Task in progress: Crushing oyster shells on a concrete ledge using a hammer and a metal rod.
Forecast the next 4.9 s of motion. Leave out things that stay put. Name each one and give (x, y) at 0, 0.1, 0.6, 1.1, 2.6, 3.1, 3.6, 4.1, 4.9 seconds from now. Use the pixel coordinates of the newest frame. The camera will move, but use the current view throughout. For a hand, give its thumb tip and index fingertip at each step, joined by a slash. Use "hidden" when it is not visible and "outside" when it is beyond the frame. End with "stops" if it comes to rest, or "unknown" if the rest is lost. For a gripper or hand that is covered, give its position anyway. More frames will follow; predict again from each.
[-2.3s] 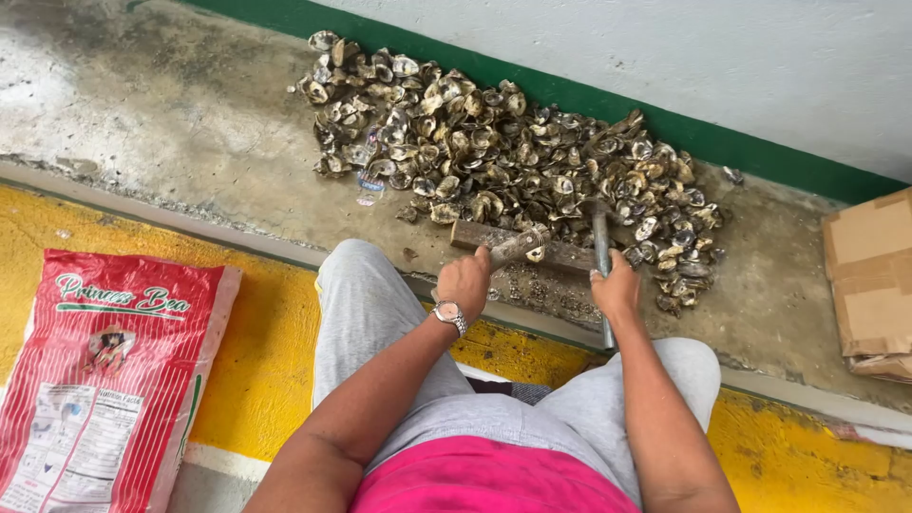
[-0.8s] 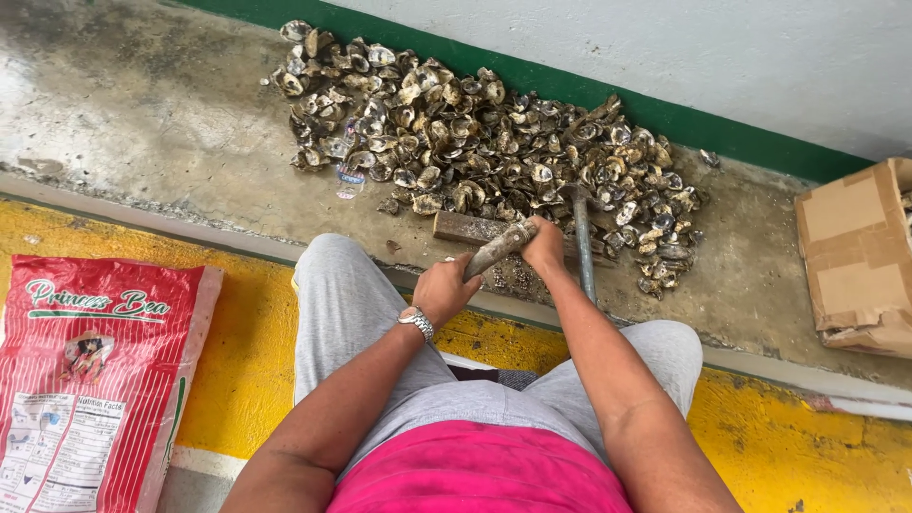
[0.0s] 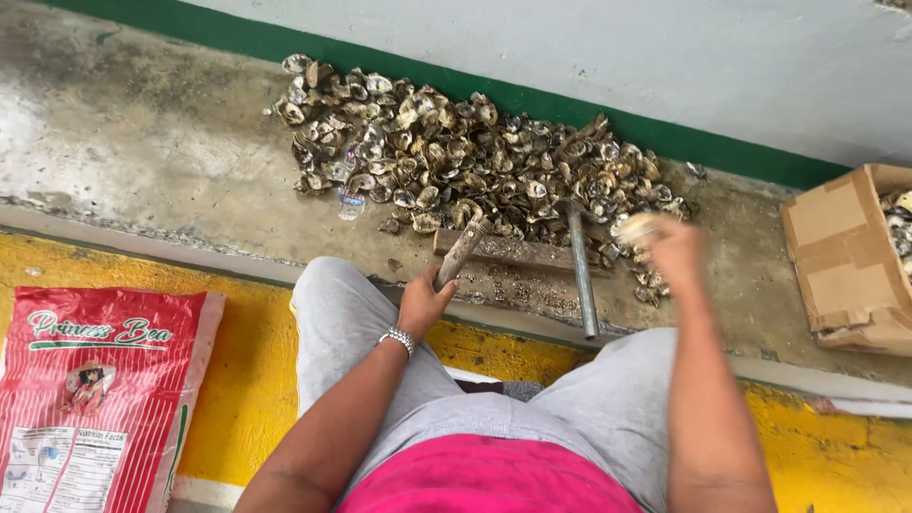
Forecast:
metal-handled claw hammer: (580, 259) (580, 259) (580, 259) (580, 259) (580, 259) (565, 243) (569, 239) (540, 268) (534, 267)
short thick grey-brown rod: (459, 254) (457, 254) (469, 255) (496, 242) (459, 241) (461, 243) (469, 231) (478, 226) (479, 228)
cream oyster shell: (637, 228) (788, 186) hidden hidden hidden hidden hidden hidden hidden
white oyster shell: (362, 182) (362, 182) (362, 182) (362, 182) (505, 223) stops
left hand: (456, 283)/(440, 275) (455, 283)/(439, 272) (466, 292)/(451, 275) (475, 291)/(461, 281) (458, 267)/(440, 260) (458, 267)/(439, 268) (464, 258)/(444, 256) (471, 256)/(450, 249) (472, 256)/(447, 251)
right hand: (651, 237)/(646, 221) (792, 199)/(789, 194) (558, 228)/(554, 217) (372, 200)/(368, 189) (503, 247)/(501, 215) (557, 261)/(576, 233) (561, 253)/(568, 238) (534, 275)/(530, 269) (530, 279)/(523, 274)

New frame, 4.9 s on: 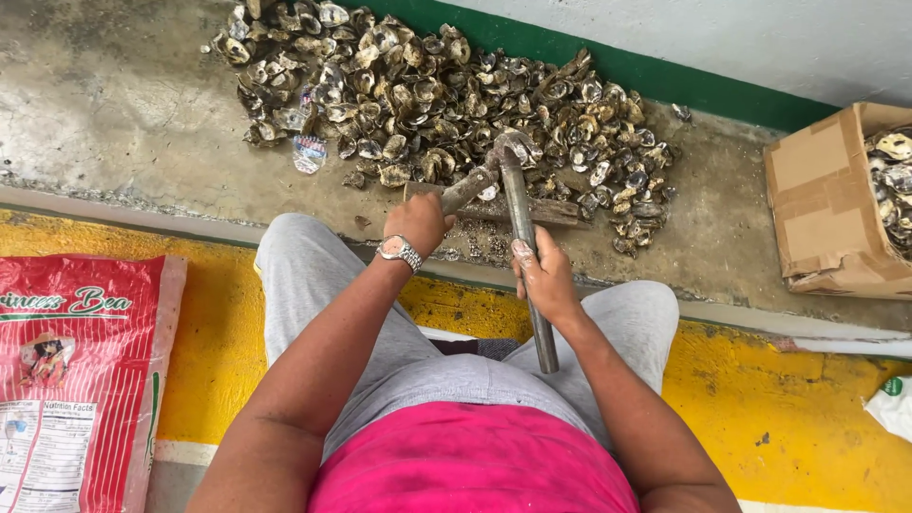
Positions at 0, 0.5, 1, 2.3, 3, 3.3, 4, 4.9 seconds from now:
metal-handled claw hammer: (524, 235) (521, 227) (518, 235) (522, 239) (520, 239) (551, 215) (557, 222) (557, 222)
short thick grey-brown rod: (463, 191) (463, 192) (465, 198) (464, 201) (461, 197) (459, 204) (460, 214) (444, 204)
white oyster shell: (489, 191) (489, 191) (489, 191) (489, 191) (489, 191) (489, 191) (504, 187) outside
left hand: (457, 222)/(430, 216) (454, 223)/(432, 218) (457, 223)/(432, 216) (456, 230)/(430, 223) (455, 227)/(432, 222) (449, 236)/(428, 227) (447, 246)/(430, 236) (439, 231)/(421, 223)
right hand: (518, 245)/(511, 240) (516, 237)/(509, 231) (514, 245)/(508, 236) (514, 250)/(514, 232) (516, 248)/(508, 235) (545, 230)/(558, 207) (507, 200)/(509, 189) (764, 168)/(763, 167)

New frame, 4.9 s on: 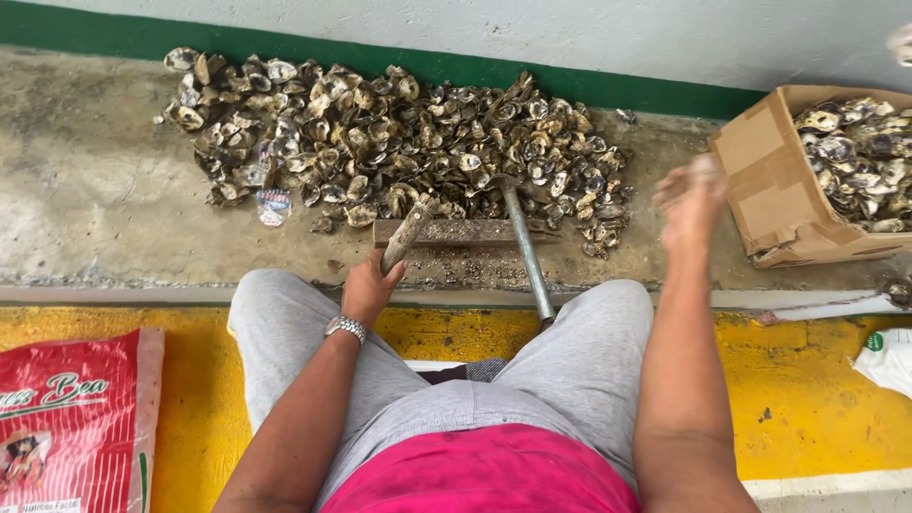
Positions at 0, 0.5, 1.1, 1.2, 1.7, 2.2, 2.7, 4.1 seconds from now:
short thick grey-brown rod: (408, 234) (411, 231) (428, 228) (432, 224) (400, 256) (406, 223) (401, 238) (399, 241)
pale mottled oyster shell: hidden hidden hidden hidden hidden (426, 177) (454, 227) (444, 221)
right hand: (699, 158)/(699, 157) (523, 215)/(518, 198) (326, 221)/(320, 211) (313, 206)/(309, 197) (324, 173)/(303, 158) (454, 190)/(444, 178) (480, 247)/(468, 233) (509, 250)/(514, 218)

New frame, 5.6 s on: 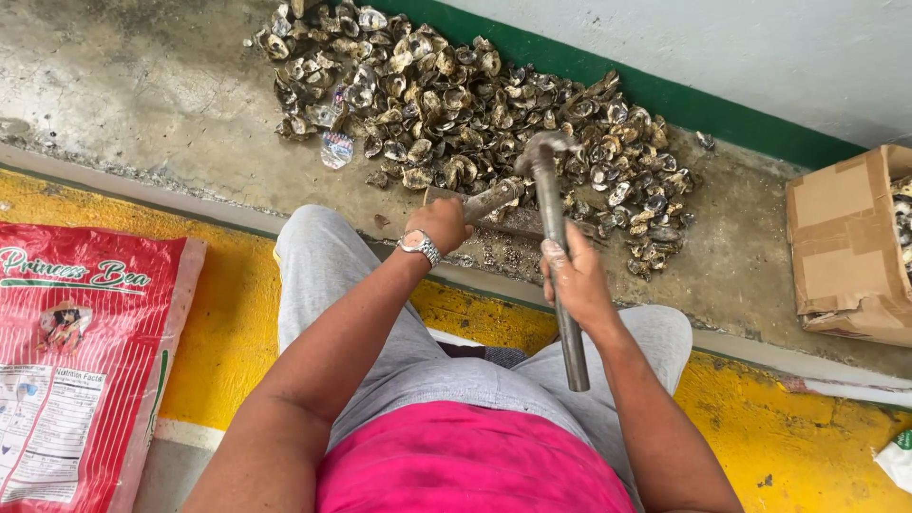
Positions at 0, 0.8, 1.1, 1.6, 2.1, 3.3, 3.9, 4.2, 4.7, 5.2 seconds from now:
metal-handled claw hammer: (556, 239) (549, 241) (546, 249) (543, 252) (544, 250) (572, 235) (575, 233) stops
short thick grey-brown rod: (487, 201) (489, 208) (488, 208) (488, 208) (486, 207) (472, 216) (478, 225) (494, 243) (467, 205) (464, 207)
pale mottled oyster shell: hidden hidden hidden hidden hidden (513, 193) (524, 198) (538, 224) (522, 225) hidden
left hand: (472, 231)/(451, 222) (473, 238)/(454, 229) (471, 233)/(454, 223) (467, 233)/(452, 223) (471, 234)/(452, 224) (461, 247)/(443, 240) (459, 252)/(449, 236) (470, 264)/(465, 237) (456, 236)/(441, 215) (454, 236)/(442, 213)
right hand: (546, 242)/(545, 215) (541, 248)/(545, 222) (538, 258)/(543, 225) (535, 253)/(538, 226) (537, 252)/(538, 224) (566, 233)/(582, 213) (572, 223)/(587, 203) (543, 216)/(546, 202) (536, 223)/(537, 212) (793, 194)/(785, 195)

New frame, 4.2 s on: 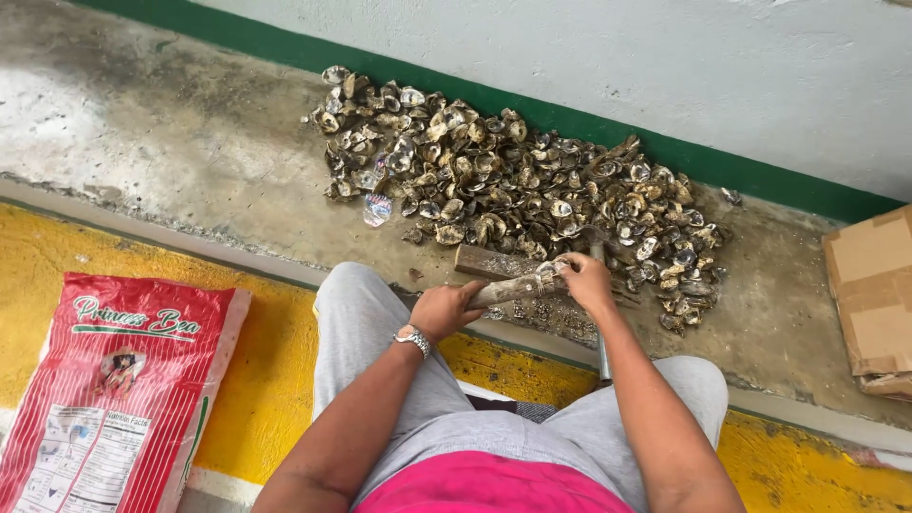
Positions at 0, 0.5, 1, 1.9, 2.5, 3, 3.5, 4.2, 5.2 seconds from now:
metal-handled claw hammer: (600, 285) (600, 285) (600, 285) (600, 285) (600, 285) (600, 285) (600, 285) (589, 283) (558, 307)
short thick grey-brown rod: (510, 289) (485, 254) (481, 255) (500, 256) (499, 248) (477, 240) (482, 250) (487, 255) (498, 256)
dark grey oyster shell: hidden hidden hidden hidden hidden (511, 216) (520, 248) (515, 258) (515, 258)
left hand: (487, 310)/(482, 284) (474, 283)/(460, 262) (472, 283)/(461, 261) (485, 288)/(474, 274) (474, 286)/(468, 285) (472, 268)/(461, 260) (476, 278)/(458, 261) (474, 279)/(456, 275) (485, 280)/(468, 270)
right hand: (560, 263)/(563, 249) (553, 270)/(554, 259) (811, 242)/(803, 243) (430, 218)/(428, 214) (421, 205)/(417, 205) (533, 228)/(530, 215) (548, 264)/(544, 247) (578, 288)/(588, 276) (550, 309)/(568, 277)

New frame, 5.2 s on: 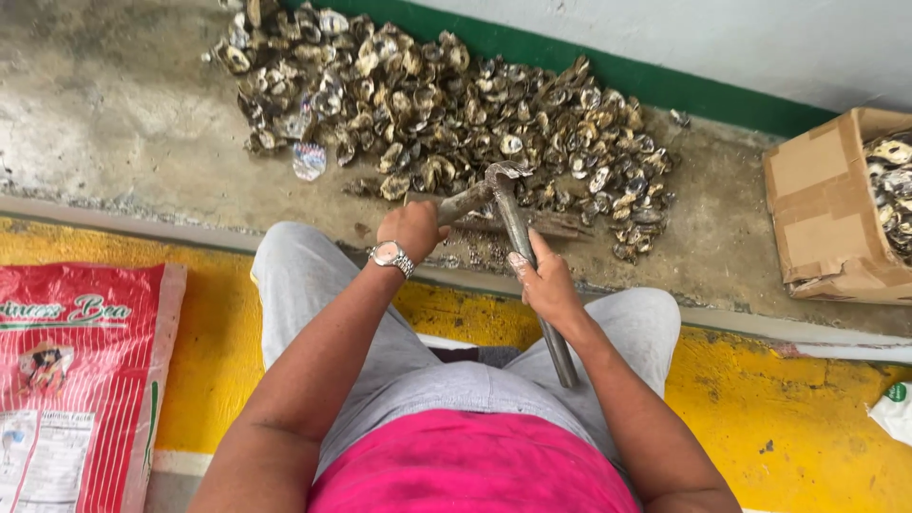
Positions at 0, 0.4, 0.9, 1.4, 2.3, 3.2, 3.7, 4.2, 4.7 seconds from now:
metal-handled claw hammer: (524, 254) (524, 245) (522, 243) (523, 249) (549, 230) stops
short thick grey-brown rod: (459, 205) (459, 202) (460, 202) (458, 204) (437, 218) (457, 222) (433, 205) (443, 209) (461, 204)
dark grey oyster shell: (477, 207) (477, 207) (477, 207) (477, 207) (477, 207) (494, 206) (643, 174) hidden hidden
left hand: (448, 232)/(428, 224) (448, 232)/(423, 226) (450, 231)/(427, 224) (448, 235)/(427, 225) (437, 248)/(419, 249) (444, 253)/(425, 234) (428, 237)/(408, 219) (440, 238)/(421, 229) (441, 245)/(428, 242)
right hand: (517, 257)/(532, 221) (511, 258)/(529, 220) (510, 251)/(528, 215) (512, 252)/(526, 218) (544, 228)/(558, 203) (497, 212)/(495, 203) (646, 196)/(636, 184) (555, 207)/(548, 201) (355, 172)/(348, 168)

